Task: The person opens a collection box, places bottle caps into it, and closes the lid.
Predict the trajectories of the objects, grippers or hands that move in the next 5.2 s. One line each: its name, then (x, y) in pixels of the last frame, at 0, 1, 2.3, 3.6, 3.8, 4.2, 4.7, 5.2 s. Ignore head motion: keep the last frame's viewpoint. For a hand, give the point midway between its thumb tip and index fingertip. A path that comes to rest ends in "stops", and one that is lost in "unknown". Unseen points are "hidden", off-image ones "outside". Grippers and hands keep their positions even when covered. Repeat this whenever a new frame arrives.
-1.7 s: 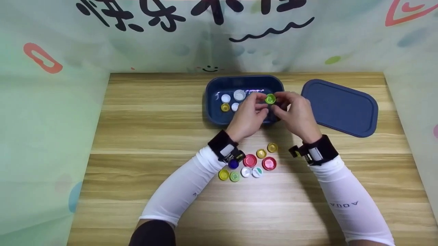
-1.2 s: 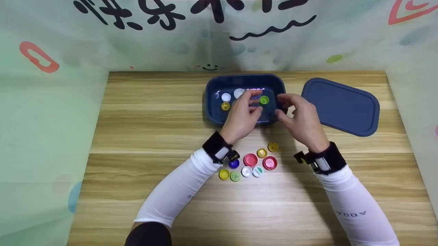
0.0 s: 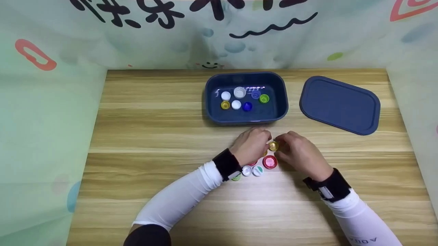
gold bottle cap: (273, 146) (275, 130) (273, 108) stops
gold bottle cap: (264, 153) (264, 153) (264, 153) (261, 150) (262, 148) (264, 139) (265, 117) (264, 104)
left hand: (267, 139) (272, 125) (265, 105) (257, 144) (258, 143) (260, 132) (261, 111) (259, 98)
right hand: (276, 143) (276, 126) (280, 106) (262, 146) (261, 144) (264, 135) (265, 112) (266, 100)

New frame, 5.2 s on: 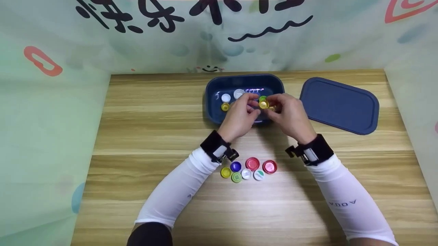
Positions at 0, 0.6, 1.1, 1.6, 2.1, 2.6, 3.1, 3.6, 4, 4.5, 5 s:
gold bottle cap: (264, 105) (252, 98) stops
large red bottle cap: (252, 164) (252, 164) (252, 164) (252, 164) (252, 160) (257, 145) (263, 119) (265, 103) (259, 110) stops
left hand: (258, 98) (255, 103) (249, 139) (244, 154) (247, 155) (250, 140) (255, 113) (257, 99) (255, 99) (265, 129) (263, 154)
right hand: (265, 100) (268, 103) (261, 139) (257, 157) (252, 156) (258, 141) (265, 115) (267, 100) (271, 99) (277, 122) (272, 157)

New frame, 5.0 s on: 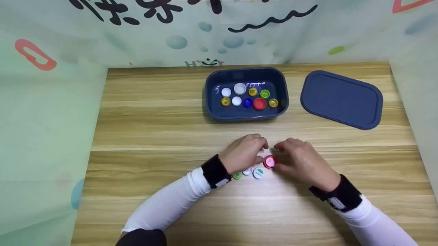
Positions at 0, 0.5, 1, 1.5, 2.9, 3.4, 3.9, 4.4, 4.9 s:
large red bottle cap: (270, 162) (269, 161) (270, 152) (263, 130) (222, 111) stops
dark blue bottle cap: (234, 163) (234, 163) (234, 163) (234, 163) (234, 163) (234, 163) (234, 163) (235, 158) (238, 137)
left hand: (264, 149) (266, 155) (265, 145) (258, 124) (216, 96) (223, 131) (227, 154) (231, 153) (234, 133)
right hand: (273, 153) (270, 157) (269, 149) (263, 127) (233, 98) (236, 127) (237, 154) (233, 154) (237, 134)

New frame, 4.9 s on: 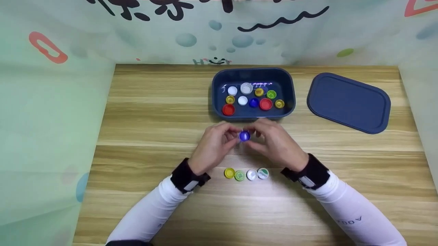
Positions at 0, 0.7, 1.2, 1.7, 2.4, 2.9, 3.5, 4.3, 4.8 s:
dark blue bottle cap: (244, 136) (245, 105) (242, 113) stops
white cap with green label: (263, 174) (263, 174) (263, 174) (263, 174) (263, 173) (263, 172) (267, 145) (254, 104) (248, 109)
left hand: (239, 132) (239, 101) (237, 99) (249, 123) (258, 169) (257, 167) (262, 141) (247, 103) (243, 102)
right hand: (243, 133) (243, 101) (247, 98) (258, 121) (263, 167) (262, 168) (267, 142) (256, 101) (257, 101)

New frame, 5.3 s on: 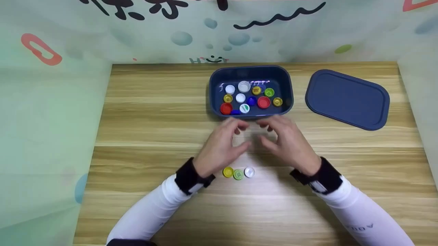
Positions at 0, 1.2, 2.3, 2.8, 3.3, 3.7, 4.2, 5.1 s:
white bottle cap: (249, 172) (251, 168) (272, 89) (269, 84) stops
light green bottle cap: (238, 174) (238, 174) (238, 174) (238, 174) (238, 174) (238, 174) (237, 173) (241, 161)
left hand: (248, 131) (247, 164) (268, 89) (268, 76) (261, 101) (251, 140) (237, 169) (238, 158)
right hand: (257, 126) (249, 164) (274, 86) (277, 76) (269, 96) (252, 135) (238, 166) (240, 158)

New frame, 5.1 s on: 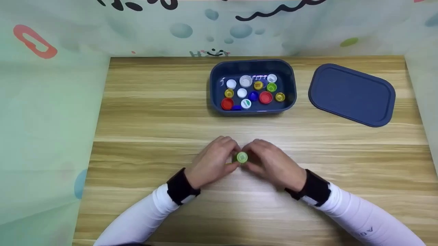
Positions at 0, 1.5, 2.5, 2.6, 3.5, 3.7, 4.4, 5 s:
light green bottle cap: (242, 157) (236, 96) (236, 96) (236, 96) (236, 96) (236, 96) hidden hidden
yellow bottle cap: (229, 168) (229, 168) (229, 168) (229, 168) (237, 149) (243, 133) (254, 88) (252, 90)
left hand: (238, 154) (231, 93) (225, 161) (225, 163) (232, 145) (239, 129) (247, 87) (247, 81)
right hand: (241, 154) (245, 93) (229, 160) (229, 162) (237, 146) (244, 129) (256, 85) (263, 81)

